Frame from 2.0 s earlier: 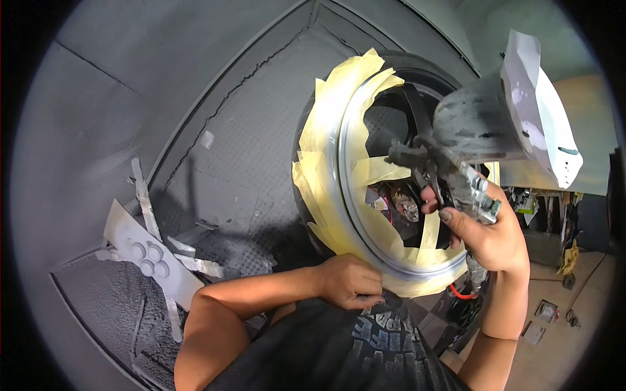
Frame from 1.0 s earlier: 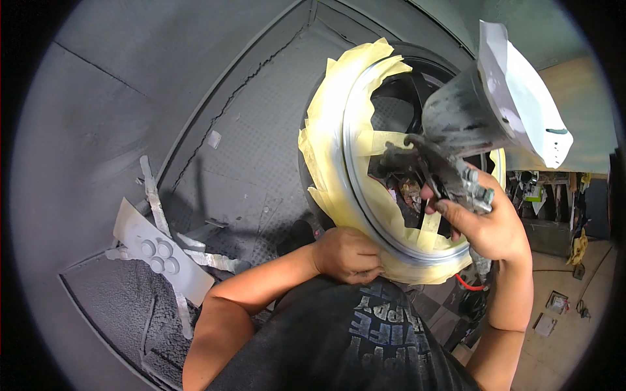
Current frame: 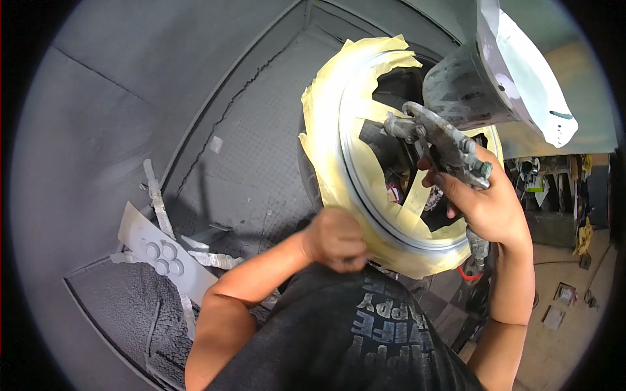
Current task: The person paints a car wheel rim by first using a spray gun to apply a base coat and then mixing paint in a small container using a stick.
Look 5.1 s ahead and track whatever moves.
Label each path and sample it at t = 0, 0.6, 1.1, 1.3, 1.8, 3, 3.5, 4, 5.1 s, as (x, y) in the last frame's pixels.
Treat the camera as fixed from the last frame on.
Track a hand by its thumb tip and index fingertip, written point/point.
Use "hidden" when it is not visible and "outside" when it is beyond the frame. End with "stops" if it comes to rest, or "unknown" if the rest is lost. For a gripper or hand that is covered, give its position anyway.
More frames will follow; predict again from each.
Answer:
spray gun with white paper strainer in its cup: (465, 112) (467, 132) (470, 169) (476, 177) (465, 202) (469, 176) (474, 174) (476, 197) (473, 212)
car wheel masked with yellow tape: (406, 158) (405, 170) (406, 172) (409, 178) (409, 182) (407, 186) (407, 184) (406, 185) (409, 198)
red air hose: (468, 278) (461, 298) (460, 305) (464, 316) (460, 325) (447, 322) (454, 319) (454, 324) (449, 338)
left hand: (364, 250)/(351, 248) (371, 278)/(361, 276) (368, 272)/(356, 270) (363, 271)/(352, 270) (348, 255)/(346, 254) (353, 279)/(348, 279) (345, 255)/(342, 254) (351, 278)/(348, 279) (342, 272)/(341, 273)
right hand: (445, 179)/(429, 151) (443, 199)/(427, 174) (445, 243)/(434, 208) (448, 249)/(436, 215) (440, 269)/(433, 246) (433, 240)/(428, 205) (441, 237)/(436, 199) (447, 262)/(441, 231) (440, 276)/(435, 244)

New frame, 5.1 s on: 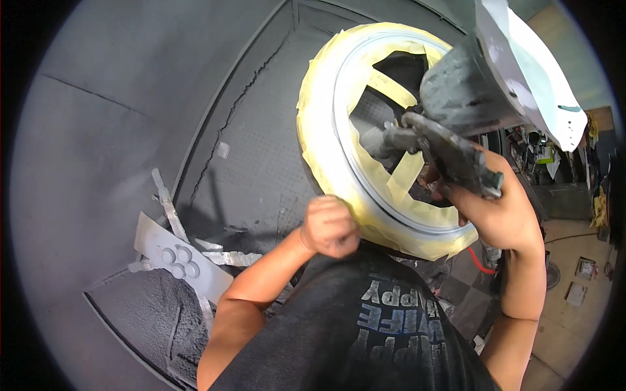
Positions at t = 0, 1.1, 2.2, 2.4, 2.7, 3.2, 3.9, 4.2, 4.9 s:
spray gun with white paper strainer in its cup: (465, 115) (468, 138) (477, 136) (469, 130) (480, 153) (478, 172) (481, 204) (484, 226) (489, 300)
red air hose: (481, 267) (469, 291) (489, 275) (486, 269) (497, 274) (495, 284) hidden hidden hidden
left hand: (354, 228)/(353, 228) (343, 223)/(340, 223) (348, 218)/(345, 217) (353, 230)/(346, 229) (369, 252)/(364, 249) (355, 229)/(354, 227) (363, 248)/(351, 247) (361, 242)/(353, 242) (453, 302)/(453, 298)
right hand: (452, 193)/(438, 159) (447, 215)/(435, 183) (463, 214)/(449, 185) (457, 211)/(447, 181) (467, 228)/(454, 202) (467, 244)/(450, 207) (468, 266)/(458, 226) (474, 289)/(476, 247) (466, 304)/(470, 297)

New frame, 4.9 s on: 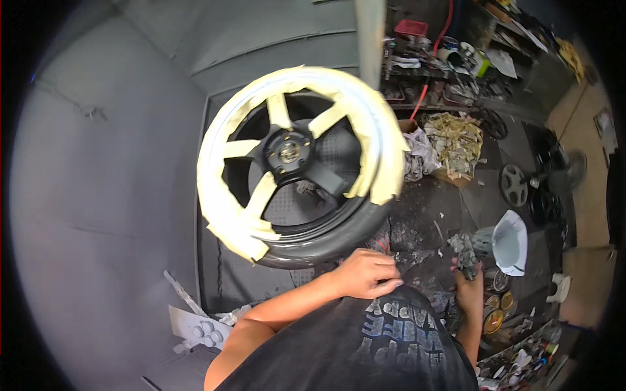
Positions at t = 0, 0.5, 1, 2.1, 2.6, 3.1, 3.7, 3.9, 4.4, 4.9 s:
spray gun with white paper strainer in its cup: (486, 248) (492, 293) (519, 236) (486, 109) (490, 130) (493, 157) (498, 265) (478, 310) outside outside
red air hose: hidden (403, 244) (430, 211) (442, 160) (473, 171) (463, 206) (472, 131) (460, 284) (441, 320) (416, 372)
left hand: (396, 281)/(392, 278) (469, 287)/(469, 279) (484, 238)/(482, 231) (461, 147)/(464, 149) (462, 172)/(455, 174) (469, 265)/(461, 272) (481, 303)/(478, 303) (494, 308)/(491, 309) (500, 260)/(499, 260) (492, 289)/(491, 288)
right hand: (456, 270)/(459, 259) (456, 303)/(460, 298) (485, 256)/(486, 253) (481, 149)/(473, 144) (483, 162)/(469, 157) (481, 175)/(468, 174) (452, 229)/(437, 230) (424, 267)/(416, 271) outside outside

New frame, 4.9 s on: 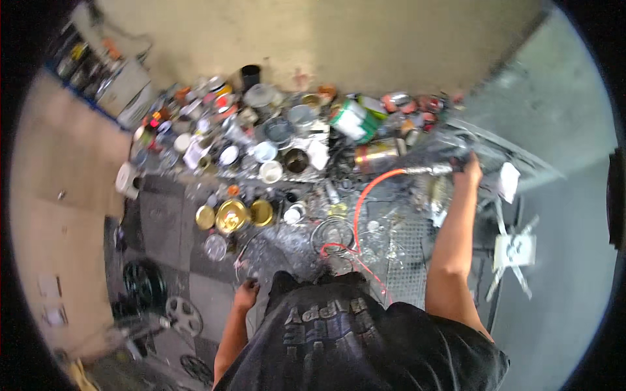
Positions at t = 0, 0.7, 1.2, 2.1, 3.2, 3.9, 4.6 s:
spray gun with white paper strainer in its cup: (474, 166) (438, 277) (319, 321) (287, 252) (274, 238) (269, 237) (269, 237)
red air hose: (358, 215) (345, 291) (288, 286) (293, 346) (279, 339) (288, 323) (295, 321)
left hand: (258, 286)/(255, 282) (357, 283)/(366, 269) (266, 301)/(268, 294) (266, 319)/(261, 317) (258, 311)/(253, 307) (256, 291)/(257, 279) (265, 293)/(273, 290)
right hand: (471, 149)/(467, 151) (434, 254)/(433, 254) (329, 293)/(330, 291) (283, 264)/(292, 258) (275, 254)/(280, 250) (333, 355)/(331, 358) (271, 386)/(270, 384)

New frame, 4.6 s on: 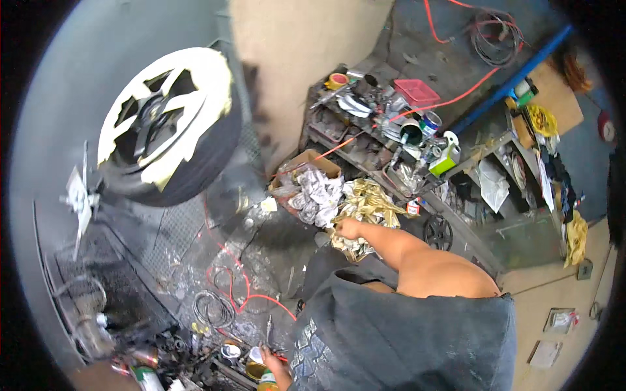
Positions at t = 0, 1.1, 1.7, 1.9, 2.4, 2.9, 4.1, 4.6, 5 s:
spray gun with open metal cup and blue fitting: (416, 161) (427, 145) (396, 117) (325, 144) (251, 256) (236, 310) outside outside outside
red air hose: (262, 297) (273, 254) (283, 229) (293, 214) (269, 267) (272, 307) (271, 378) (219, 355) (223, 362)
left hand: (265, 346)/(261, 340) (287, 273)/(282, 262) (328, 208)/(329, 202) (335, 185)/(330, 179) (278, 250)/(274, 250) (268, 281)/(261, 277) outside (293, 388)/(297, 389) outside
right hand: (335, 235)/(338, 233) (416, 159)/(423, 159) (403, 156)/(408, 149) (356, 179)/(353, 168) (299, 252)/(276, 246) (261, 308)/(248, 303) outside outside outside

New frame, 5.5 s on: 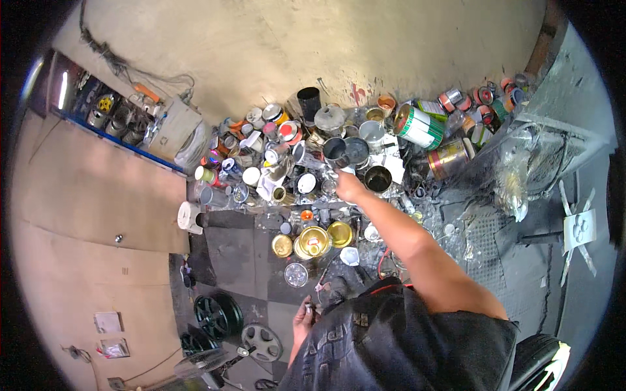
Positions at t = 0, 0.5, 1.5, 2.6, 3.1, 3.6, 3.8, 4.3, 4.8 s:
spray gun with open metal cup and blue fitting: (333, 166) (344, 180) (462, 302) (512, 359) (529, 323) (513, 288) (479, 290) (403, 338) (395, 341)
red air hose: (386, 287) (355, 314) (387, 379) outside (432, 368) (402, 319) (391, 313) (374, 313) (366, 320)
left hand: (311, 308)/(309, 298) (317, 283)/(321, 277) (392, 354)/(403, 354) (468, 368)/(475, 364) (368, 343)/(367, 334) (325, 314)/(324, 313) (319, 295)/(319, 294) (320, 242)/(320, 246) (318, 245)/(319, 243)
right hand: (337, 189)/(334, 175) (330, 187)/(333, 175) (438, 305)/(442, 289) (496, 357)/(502, 349) (509, 321)/(512, 317) (497, 284)/(498, 283) (459, 288)/(463, 285) (385, 346)/(393, 345) (378, 349)/(382, 347)

